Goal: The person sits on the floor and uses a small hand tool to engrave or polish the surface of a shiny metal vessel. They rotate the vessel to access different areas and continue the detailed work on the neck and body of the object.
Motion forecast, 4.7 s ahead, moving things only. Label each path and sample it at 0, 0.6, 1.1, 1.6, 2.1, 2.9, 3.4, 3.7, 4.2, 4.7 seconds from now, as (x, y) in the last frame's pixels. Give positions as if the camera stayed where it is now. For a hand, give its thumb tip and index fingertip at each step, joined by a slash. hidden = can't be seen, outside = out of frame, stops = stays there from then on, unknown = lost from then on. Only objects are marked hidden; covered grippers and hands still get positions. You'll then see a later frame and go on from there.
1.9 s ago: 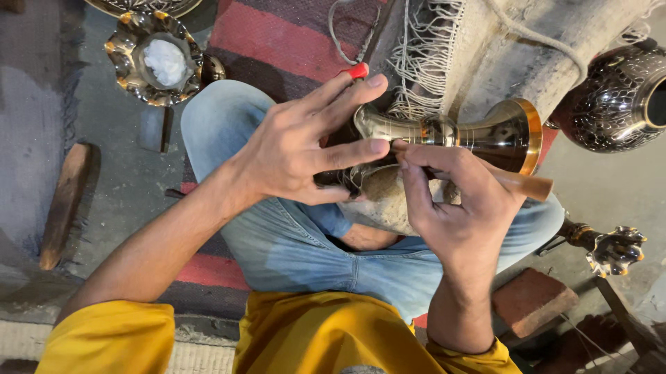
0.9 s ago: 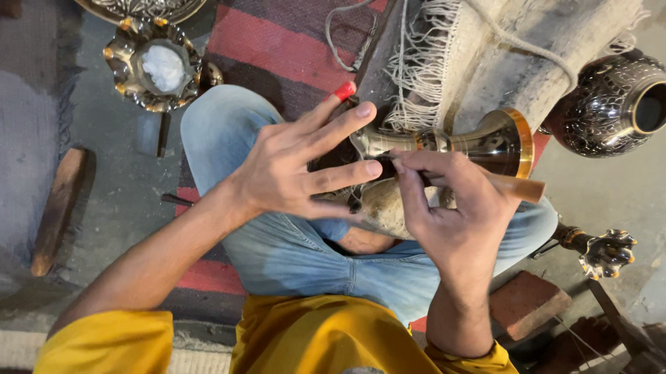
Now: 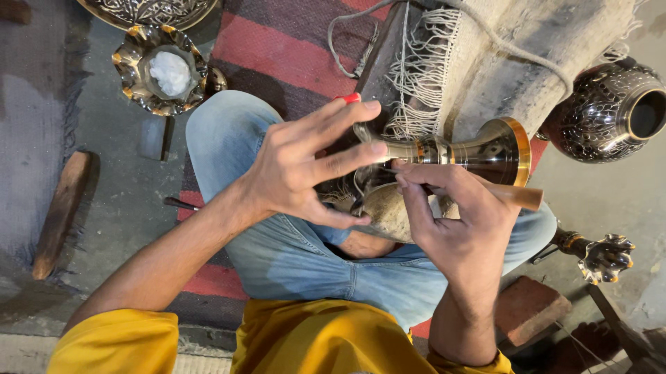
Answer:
small fluted-rim metal vase: (429, 156) (428, 158) (427, 155) (429, 153) (427, 152) (426, 153) (426, 154) (426, 154) (438, 150) (428, 139)
wooden-handled engraving tool: (481, 187) (478, 188) (477, 188) (481, 184) (479, 187) (472, 189) (469, 190) (463, 189) (563, 244) (586, 240)
left hand: (369, 211)/(385, 148) (368, 213)/(380, 121) (366, 213)/(369, 102) (348, 204)/(384, 161) (356, 211)/(386, 146) (365, 218)/(369, 94) (368, 220)/(359, 79) (363, 215)/(357, 77) (354, 187)/(333, 65) (306, 164)/(276, 12)
right hand: (411, 178)/(411, 171) (411, 181)/(409, 171) (412, 178)/(408, 171) (410, 177)/(412, 172) (409, 182)/(410, 175) (404, 172)/(407, 172) (401, 177)/(404, 173) (402, 183)/(404, 180) (547, 218)/(569, 223) (556, 218)/(583, 228)

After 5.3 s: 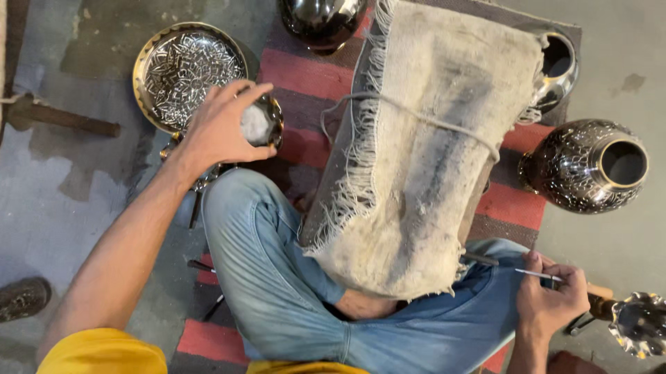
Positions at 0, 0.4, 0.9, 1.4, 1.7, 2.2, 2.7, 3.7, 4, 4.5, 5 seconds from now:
wooden-handled engraving tool: (562, 280) (564, 288) (558, 290) (556, 275) (575, 263) (509, 228) (483, 220) (481, 215) (479, 213) (475, 218) (473, 221)
plain shiny round metal pot: (322, 15) (330, 3) (314, 7) (353, 132) (398, 212) (401, 194) (433, 200) (418, 191) (424, 191) (431, 193) (421, 193)
left hand: (271, 156)/(271, 84) (330, 63)/outside (330, 74)/(309, 30) (293, 208)/(285, 200) (371, 305)/(352, 206) (387, 282)/(357, 216) (370, 303)/(361, 197) (297, 211)/(421, 281) (318, 186)/(420, 281) (322, 203)/(426, 256) (309, 279)/(421, 202)
right hand: (537, 256)/(541, 276) (538, 264)/(546, 283) (535, 265)/(537, 286) (536, 244)/(535, 265) (545, 245)/(570, 249) (475, 220)/(488, 218) (456, 216)/(471, 211) (448, 207)/(460, 212) (448, 206)/(461, 212) (444, 213)/(458, 215) (443, 218)/(456, 220)

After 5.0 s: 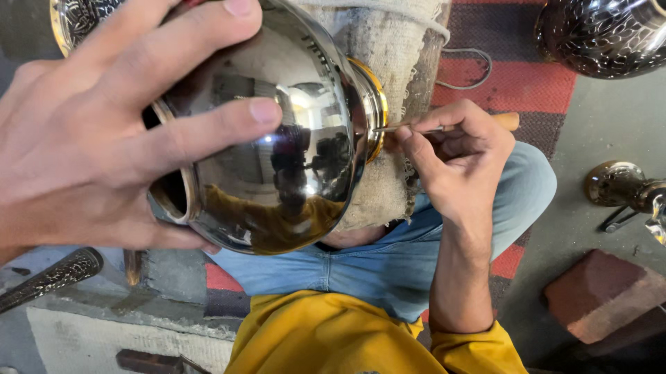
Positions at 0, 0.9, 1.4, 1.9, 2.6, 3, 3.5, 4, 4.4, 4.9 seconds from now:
wooden-handled engraving tool: (443, 127) (441, 123) (442, 129) (441, 130) (445, 121) (443, 114) (446, 110) (442, 114) (442, 120) (440, 122)
left hand: (218, 238)/(286, 133) (179, 150)/(264, 191) (188, 202)/(277, 170) (217, 250)/(243, 77) (222, 241)/(237, 57) (184, 180)/(273, 152) (180, 161)/(299, 179) (195, 215)/(283, 78) (223, 234)/(261, 58) (223, 230)/(272, 91)
right hand: (406, 130)/(420, 130) (408, 121)/(421, 123) (408, 127)/(422, 128) (405, 131)/(419, 132) (409, 122)/(422, 124) (411, 112)/(426, 115) (411, 106)/(426, 109) (409, 109)/(423, 110) (407, 116)/(419, 119) (408, 118)/(420, 121)

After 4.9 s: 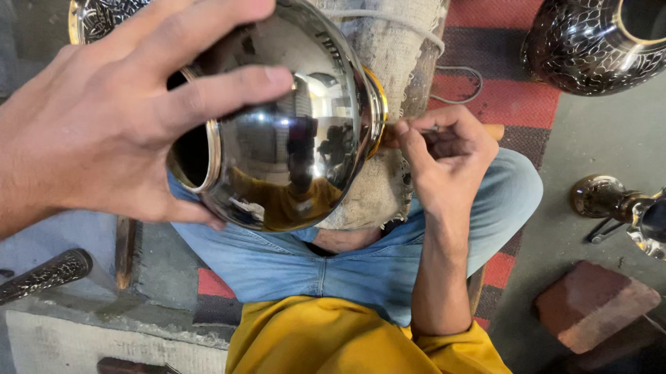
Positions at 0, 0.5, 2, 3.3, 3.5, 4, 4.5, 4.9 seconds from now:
left hand: (227, 219)/(286, 81) (172, 160)/(288, 150) (204, 208)/(275, 99) (179, 191)/(280, 121) (193, 199)/(280, 128) (184, 204)/(280, 132) (207, 232)/(264, 50) (222, 224)/(259, 44)
right hand: (405, 125)/(416, 128) (401, 127)/(412, 118) (397, 121)/(406, 119) (395, 119)/(404, 119) (395, 119)/(403, 119) (396, 119)/(405, 117) (395, 124)/(403, 122) (395, 125)/(403, 123)

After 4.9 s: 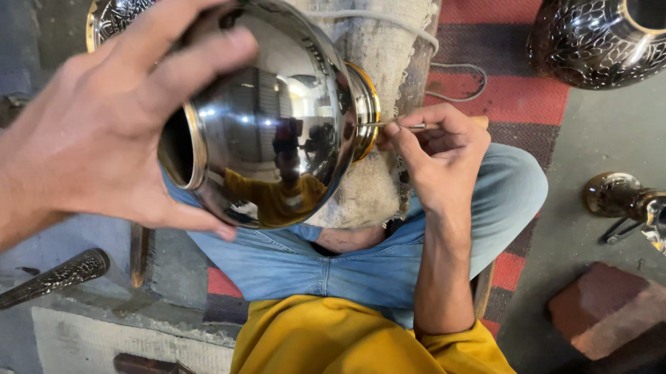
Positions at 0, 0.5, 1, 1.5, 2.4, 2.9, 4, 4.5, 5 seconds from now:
wooden-handled engraving tool: (427, 125) (432, 121) (428, 119) (429, 129) (461, 132) (512, 132) (459, 146) (461, 151) (461, 157)
plain shiny round metal pot: (264, 112) (267, 114) (267, 111) (272, 111) (255, 137) (277, 137) (272, 138) stops
left hand: (221, 222)/(249, 45) (222, 225)/(262, 55) (240, 225)/(234, 18) (254, 220)/(217, 0) (239, 252)/(116, 76) (254, 251)/(157, 85) (256, 227)/(221, 179) (253, 237)/(215, 166) (251, 244)/(206, 127)
right hand: (395, 124)/(404, 122) (399, 121)/(407, 121) (397, 118)/(407, 114) (398, 125)/(408, 123) (431, 126)/(450, 127) (498, 137)/(530, 124) (458, 148)/(485, 143) (466, 153)/(490, 150) (460, 153)/(484, 161)

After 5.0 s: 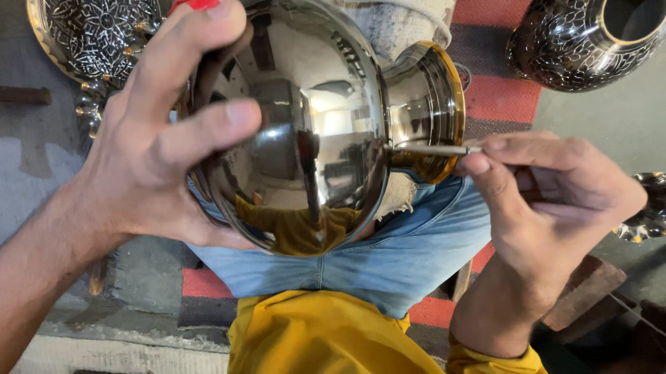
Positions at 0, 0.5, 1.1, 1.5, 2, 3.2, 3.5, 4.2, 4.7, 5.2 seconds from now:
wooden-handled engraving tool: (476, 150) (477, 145) (477, 146) (479, 145) (475, 154) (484, 150) (481, 157) (484, 154) (476, 163) (477, 168)
plain shiny round metal pot: (300, 125) (299, 124) (301, 117) (305, 114) (307, 114) stops
left hand: (265, 241)/(250, 113) (278, 231)/(284, 154) (264, 225)/(270, 136) (269, 237)/(321, 125) (258, 242)/(293, 42) (265, 240)/(276, 103) (236, 240)/(304, 71) (249, 234)/(325, 42) (251, 252)/(311, 85) (263, 239)/(289, 35)
right hand: (476, 146)/(497, 154) (479, 150)/(502, 148) (477, 149)/(499, 152) (481, 141)/(504, 150) (474, 152)/(496, 160) (487, 156)/(507, 157) (482, 159)/(506, 162) (487, 155)/(508, 161) (475, 164)/(501, 167) (473, 175)/(498, 176)

